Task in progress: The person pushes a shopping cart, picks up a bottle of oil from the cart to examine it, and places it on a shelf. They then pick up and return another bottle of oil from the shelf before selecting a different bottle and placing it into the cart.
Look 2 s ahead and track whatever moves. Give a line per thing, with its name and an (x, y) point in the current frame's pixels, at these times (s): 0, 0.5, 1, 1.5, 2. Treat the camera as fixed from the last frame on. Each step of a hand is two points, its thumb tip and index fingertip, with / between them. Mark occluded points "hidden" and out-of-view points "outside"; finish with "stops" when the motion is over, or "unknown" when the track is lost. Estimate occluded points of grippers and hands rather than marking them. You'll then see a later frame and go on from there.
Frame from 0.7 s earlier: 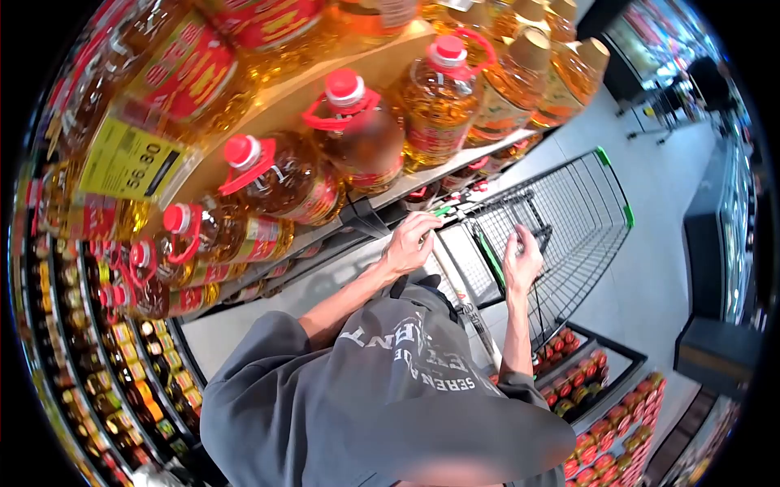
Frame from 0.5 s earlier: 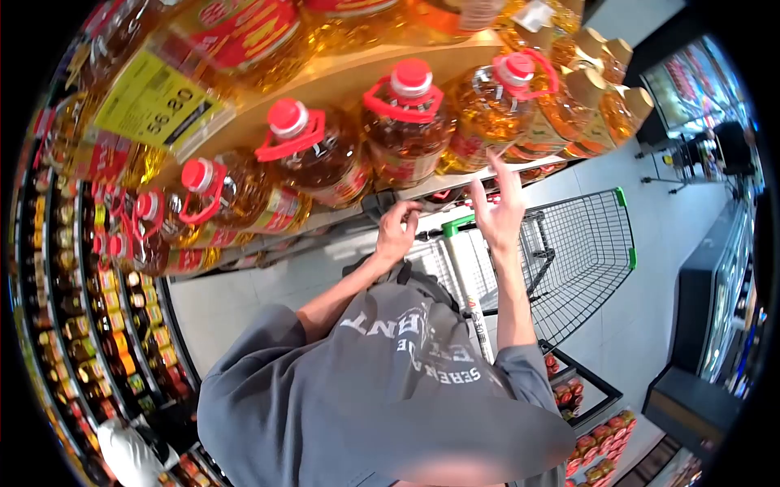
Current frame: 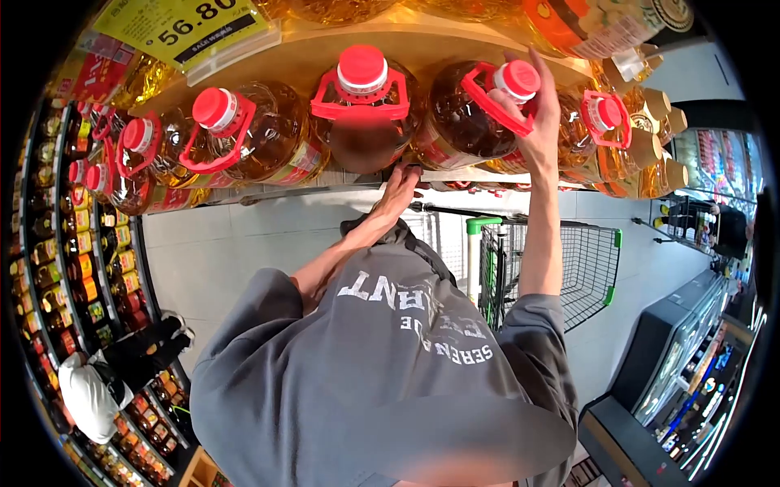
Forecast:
large oil bottle with red cap and handle: (469, 113) (476, 116) (480, 159) stops
left hand: (415, 168)/(414, 160) (419, 164)/(414, 148) (416, 145)/(426, 144) (411, 132)/(426, 130) (412, 131)/(425, 129)
right hand: (486, 92)/(529, 51) (492, 92)/(514, 74) (526, 187)/(556, 158) (521, 203)/(561, 179) (517, 229)/(534, 242)

